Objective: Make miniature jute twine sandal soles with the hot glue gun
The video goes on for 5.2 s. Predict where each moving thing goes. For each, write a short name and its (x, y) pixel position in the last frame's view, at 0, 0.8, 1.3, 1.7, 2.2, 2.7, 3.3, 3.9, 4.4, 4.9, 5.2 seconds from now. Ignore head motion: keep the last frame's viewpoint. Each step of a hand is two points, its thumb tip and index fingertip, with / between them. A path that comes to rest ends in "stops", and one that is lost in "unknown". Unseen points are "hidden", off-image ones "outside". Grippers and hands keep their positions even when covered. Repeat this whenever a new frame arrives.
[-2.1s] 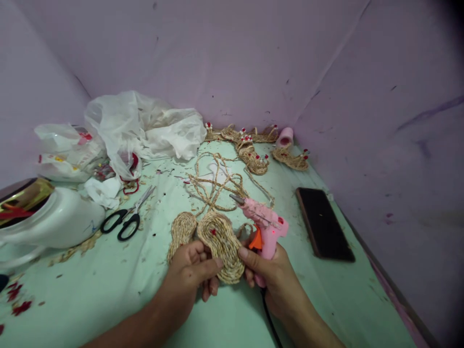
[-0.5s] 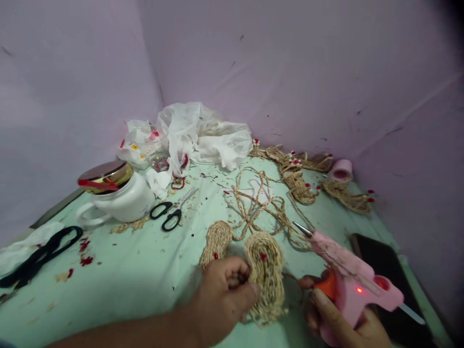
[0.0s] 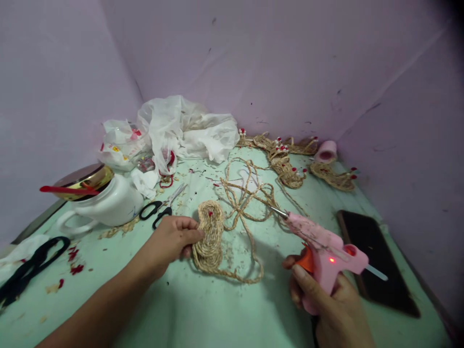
pink hot glue gun: (326, 250) (324, 250) (324, 252) (324, 251) (326, 251) (315, 252) (283, 249) (286, 255) (298, 248) (331, 245) (335, 248)
coiled jute sandal sole: (209, 236) (209, 240) (197, 228) (199, 230) (184, 222) (186, 238) (190, 233) (194, 238) (204, 251) (214, 225) (213, 209)
long braided jute twine: (245, 196) (245, 196) (245, 196) (245, 196) (245, 196) (245, 196) (248, 204) (248, 202) (245, 201) (249, 205) (251, 210)
left hand: (210, 234)/(202, 240) (207, 244)/(196, 246) (195, 239)/(185, 238) (194, 240)/(188, 237) (176, 235)/(172, 233) (174, 250)/(167, 250) (183, 243)/(179, 241) (188, 247)/(184, 246) (194, 263)/(186, 262) (214, 235)/(204, 236) (215, 220)/(204, 224)
right hand: (294, 265)/(287, 264) (291, 265)/(288, 266) (291, 266)/(290, 267) (291, 267)/(290, 268) (287, 266)/(291, 263) (279, 269)/(282, 266) (251, 269)/(253, 256) (252, 266)/(253, 260) (261, 257)/(263, 256) (285, 247)/(291, 245) (282, 253)/(287, 249)

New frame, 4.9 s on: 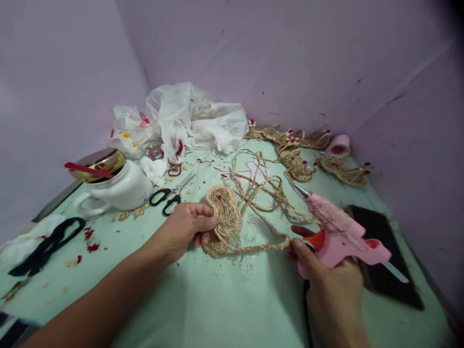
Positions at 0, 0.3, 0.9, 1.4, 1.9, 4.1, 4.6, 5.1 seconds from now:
pink hot glue gun: (341, 235) (347, 237) (295, 221) (286, 223) (327, 226) (276, 271) hidden hidden
coiled jute sandal sole: (224, 212) (223, 196) (236, 217) (231, 240) (263, 211) (217, 207) stops
left hand: (224, 221)/(213, 221) (226, 206)/(214, 210) (239, 227)/(230, 232) (222, 223)/(224, 221) (215, 204)/(219, 198) (225, 214)/(207, 221) (224, 213)/(205, 221) (222, 211)/(206, 218)
right hand: (293, 235)/(299, 234) (291, 241)/(295, 237) (254, 234)/(257, 226) (255, 253)/(255, 240) (278, 235)/(286, 228) (263, 283)/(255, 250) unknown

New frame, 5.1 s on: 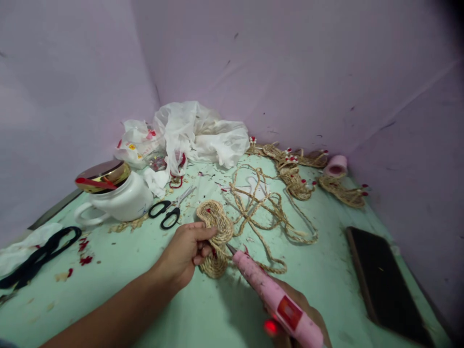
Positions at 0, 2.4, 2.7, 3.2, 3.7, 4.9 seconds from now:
pink hot glue gun: hidden hidden (297, 275) (304, 274) (326, 257) (309, 233)
coiled jute sandal sole: (216, 223) (225, 242) (227, 244) (227, 245) (229, 243) (231, 254)
left hand: (222, 228)/(204, 235) (226, 241)/(217, 247) (229, 242)/(221, 249) (228, 246)/(221, 253) (228, 246)/(218, 255) (227, 260)/(226, 266)

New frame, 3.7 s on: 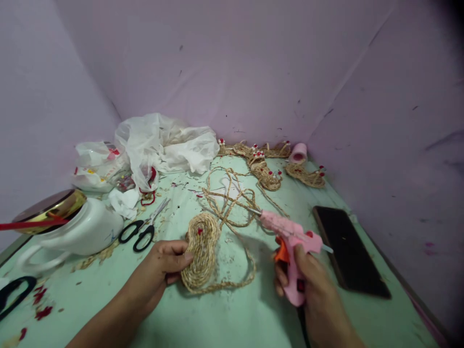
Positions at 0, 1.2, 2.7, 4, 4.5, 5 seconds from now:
pink hot glue gun: (292, 242) (280, 223) stops
coiled jute sandal sole: (200, 252) (203, 263) (192, 246) (199, 263) (199, 270) (199, 277)
left hand: (198, 256)/(191, 267) (199, 271)/(201, 277) (196, 251)/(177, 265) (198, 270)/(187, 285) unknown
right hand: (291, 242)/(279, 260) (232, 240)/(230, 248) (218, 278)/(217, 276) (230, 274)/(224, 278) (222, 272)/(225, 277) (217, 277)/(222, 279)

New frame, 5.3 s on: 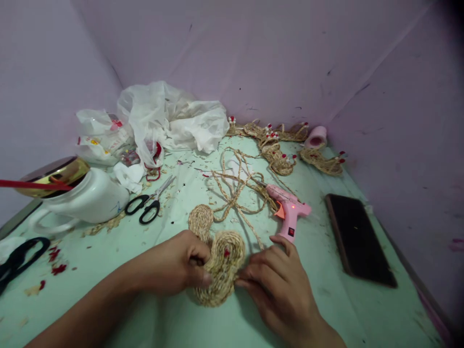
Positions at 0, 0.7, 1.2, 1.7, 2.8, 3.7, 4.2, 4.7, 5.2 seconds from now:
coiled jute sandal sole: (221, 268) (242, 264) (240, 263) (238, 261) stops
long braided jute twine: (236, 188) (244, 193) (245, 192) (243, 191) stops
left hand: (209, 281)/(192, 272) (235, 288)/(241, 261) (235, 280)/(239, 263) (228, 279)/(238, 266) (231, 282)/(235, 275) (230, 289)/(236, 277) (229, 289)/(236, 273) (231, 284)/(234, 280) (228, 282)/(232, 275)
right hand: (240, 272)/(241, 277) (259, 283)/(257, 287) (259, 276)/(260, 280) (259, 269)/(262, 273) (249, 281)/(243, 281) (239, 276)/(239, 274) (243, 283)/(243, 280) (242, 278)/(243, 278) (244, 279)/(243, 277)

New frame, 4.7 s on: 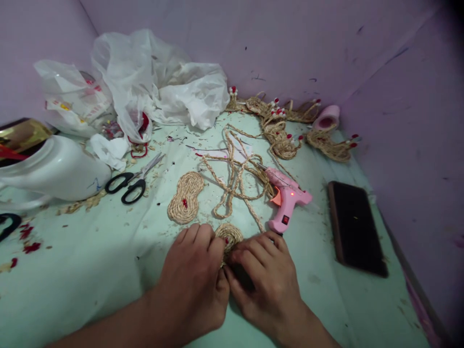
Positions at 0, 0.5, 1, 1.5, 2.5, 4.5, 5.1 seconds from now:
coiled jute sandal sole: (227, 244) (226, 244) (225, 248) (227, 246) (216, 241) hidden (220, 263)
left hand: (218, 269)/(221, 265) (215, 267)/(220, 261) (210, 263)/(221, 256) (211, 263)/(221, 262) (209, 252)/(214, 231) unknown
right hand: (230, 264)/(230, 265) (232, 266)/(231, 264) (250, 258)/(251, 255) (243, 247)/(250, 253) (256, 246)/(257, 261) (250, 249)/(236, 269) (248, 249)/(236, 255)

